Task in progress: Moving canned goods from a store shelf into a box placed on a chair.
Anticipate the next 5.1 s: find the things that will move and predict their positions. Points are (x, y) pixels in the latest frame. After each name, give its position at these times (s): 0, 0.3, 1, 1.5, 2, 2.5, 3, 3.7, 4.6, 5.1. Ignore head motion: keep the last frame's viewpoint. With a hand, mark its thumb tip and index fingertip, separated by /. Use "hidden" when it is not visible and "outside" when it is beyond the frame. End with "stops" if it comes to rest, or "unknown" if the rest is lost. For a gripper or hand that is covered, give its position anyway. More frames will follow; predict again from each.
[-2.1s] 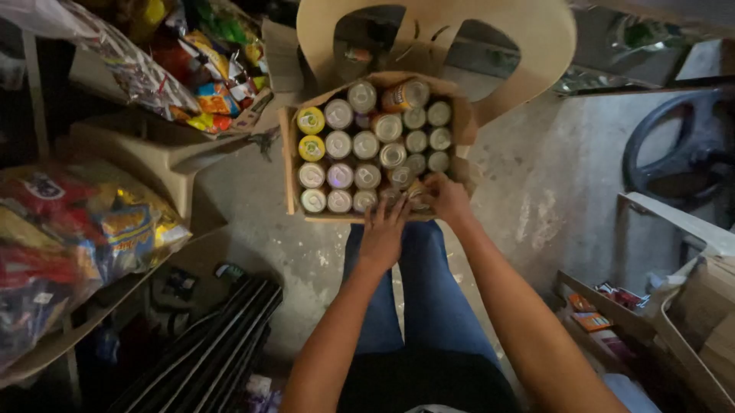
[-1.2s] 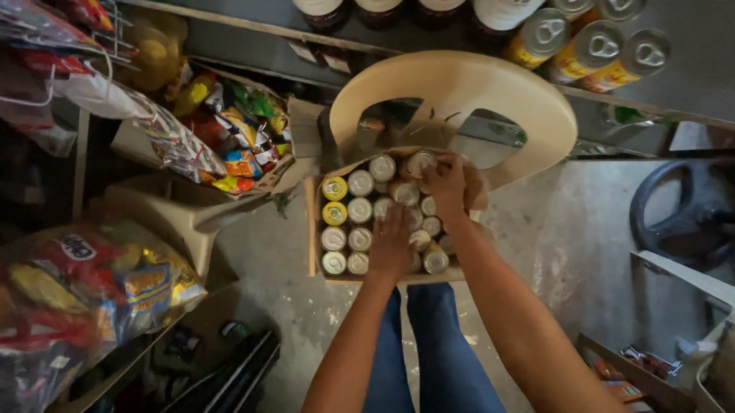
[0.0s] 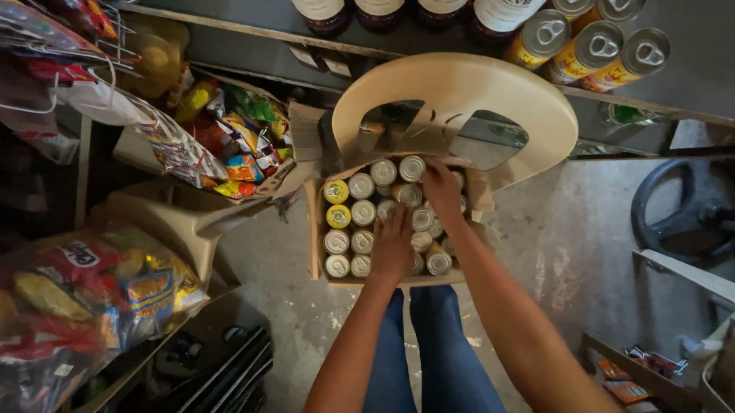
left hand: (409, 245)/(410, 208) (406, 244)/(408, 208) (409, 249)/(410, 209) (407, 247)/(405, 205) (406, 248)/(407, 204) (396, 239)/(411, 205) (397, 241)/(409, 203) (418, 236)/(421, 195) unknown
right hand: (423, 173)/(427, 161) (419, 169)/(423, 160) (430, 173)/(432, 163) (417, 173)/(424, 162) (442, 189)/(455, 171) (432, 216)/(433, 218) (423, 223)/(430, 215) (433, 221)/(431, 200) unknown

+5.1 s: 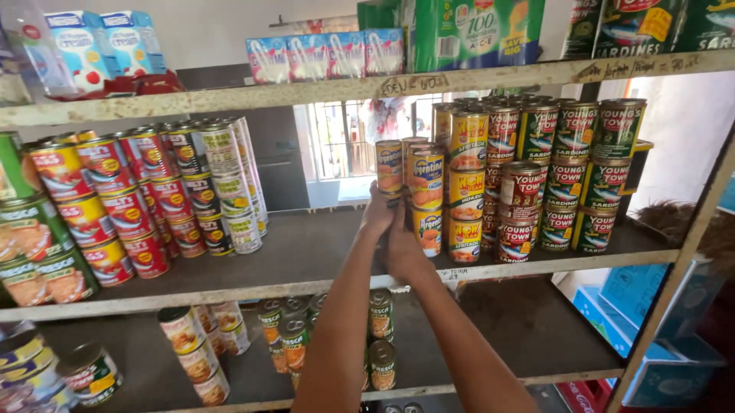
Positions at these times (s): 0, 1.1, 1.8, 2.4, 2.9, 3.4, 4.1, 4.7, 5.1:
yellow Argentina meat can: (390, 168) (383, 170) (364, 268) outside outside outside stops
left hand: (404, 198)/(377, 179) (399, 186)/(384, 173) (373, 280)/(362, 251) outside outside outside outside outside (364, 376)/(363, 341)
right hand: (380, 250)/(411, 199) (386, 239)/(402, 187) (416, 222)/(413, 200) outside outside outside outside outside (376, 387)/(362, 365)

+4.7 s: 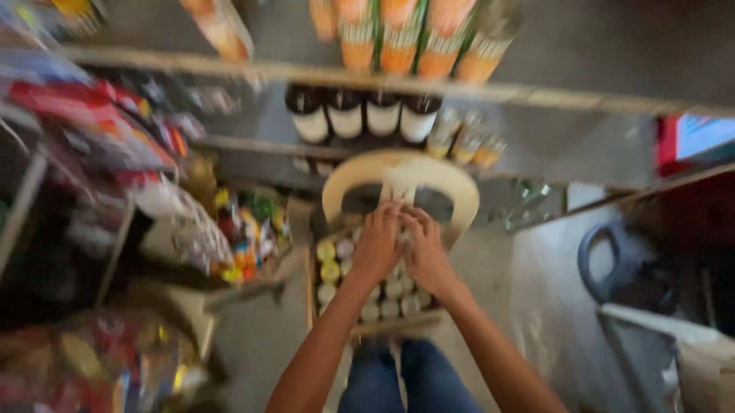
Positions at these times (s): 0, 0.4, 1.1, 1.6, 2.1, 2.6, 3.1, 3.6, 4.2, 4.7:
yellow Argentina meat can: outside outside outside outside (495, 120) (422, 235) (402, 218) (418, 211) stops
left hand: (401, 238)/(400, 203) (476, 54)/outside outside outside (460, 159)/(469, 98) (387, 266)/(393, 242) (399, 269)/(393, 238) (400, 262)/(391, 234) (494, 113)/(510, 53) outside
right hand: (408, 243)/(401, 215) (490, 75)/(488, 26) outside outside (467, 142)/(485, 93) (420, 247)/(430, 228) (406, 230)/(416, 215) (418, 229)/(429, 219) (503, 105)/(515, 65) outside

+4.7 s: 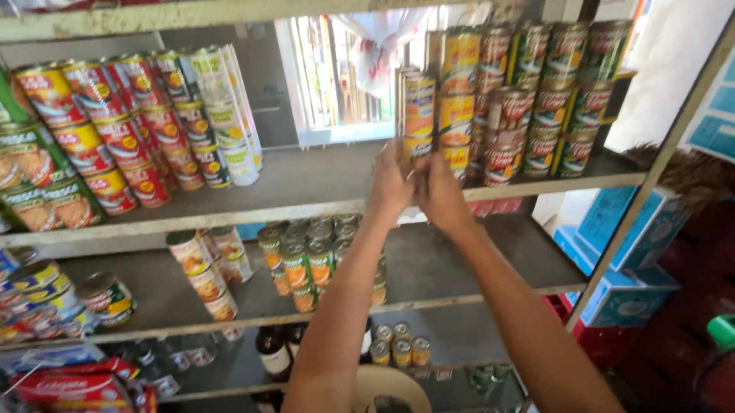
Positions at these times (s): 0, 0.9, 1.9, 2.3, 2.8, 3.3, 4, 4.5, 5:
yellow Argentina meat can: (419, 108) (404, 118) (372, 174) (392, 373) outside outside outside outside hidden
left hand: (416, 170)/(392, 139) (414, 171)/(396, 161) (333, 197)/(321, 176) (360, 373)/(375, 368) outside outside outside outside (368, 368)/(358, 337)
right hand: (421, 175)/(427, 164) (427, 183)/(431, 154) (355, 183)/(376, 155) (390, 380)/(392, 352) outside outside outside outside (373, 360)/(363, 335)

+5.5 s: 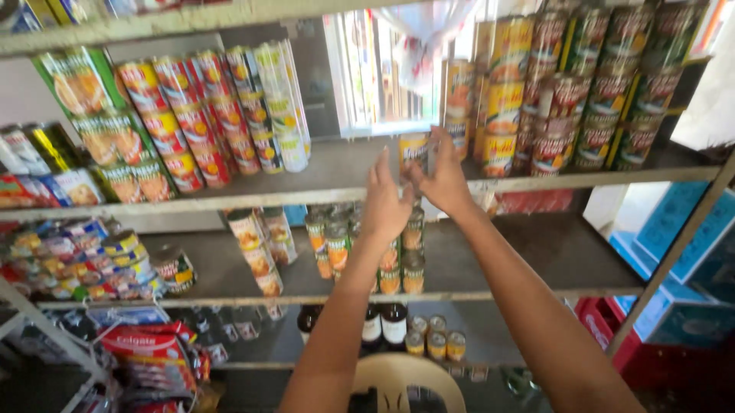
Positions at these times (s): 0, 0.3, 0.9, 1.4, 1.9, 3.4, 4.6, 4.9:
yellow Argentina meat can: (415, 155) (407, 161) (423, 277) outside outside outside hidden hidden
left hand: (408, 187)/(381, 149) (411, 196)/(384, 165) (424, 302)/(410, 262) outside outside outside (422, 342)/(410, 314) (423, 221)/(421, 189)
right hand: (409, 165)/(433, 127) (395, 172)/(419, 147) (419, 285)/(424, 253) outside outside outside (424, 339)/(417, 313) (445, 220)/(438, 192)

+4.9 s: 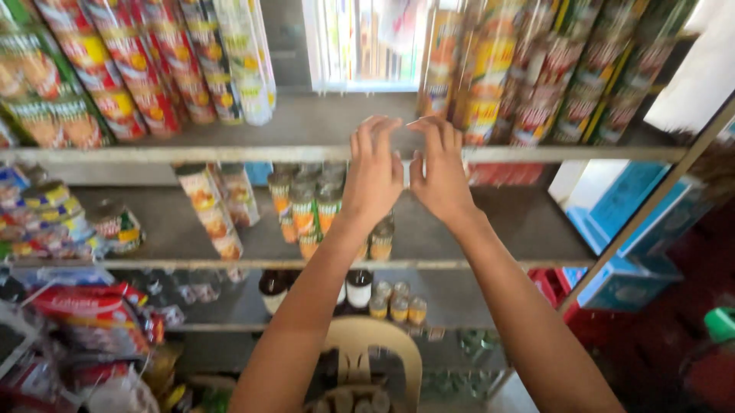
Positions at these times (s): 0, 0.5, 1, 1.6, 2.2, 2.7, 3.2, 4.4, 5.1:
yellow Argentina meat can: (442, 44) (442, 44) (440, 38) (399, 274) (399, 402) (381, 386) (379, 386) hidden hidden
left hand: (395, 159)/(396, 121) (442, 82)/(408, 57) (456, 59)/(428, 52) (399, 306)/(392, 267) outside outside outside (406, 131)/(399, 97) (416, 138)/(387, 88)
right hand: (419, 158)/(414, 124) (422, 141)/(446, 100) (431, 151)/(442, 117) (412, 292)/(417, 246) outside/(406, 388) (388, 401)/(385, 375) outside/(384, 394) (433, 126)/(430, 84) (419, 116)/(416, 106)

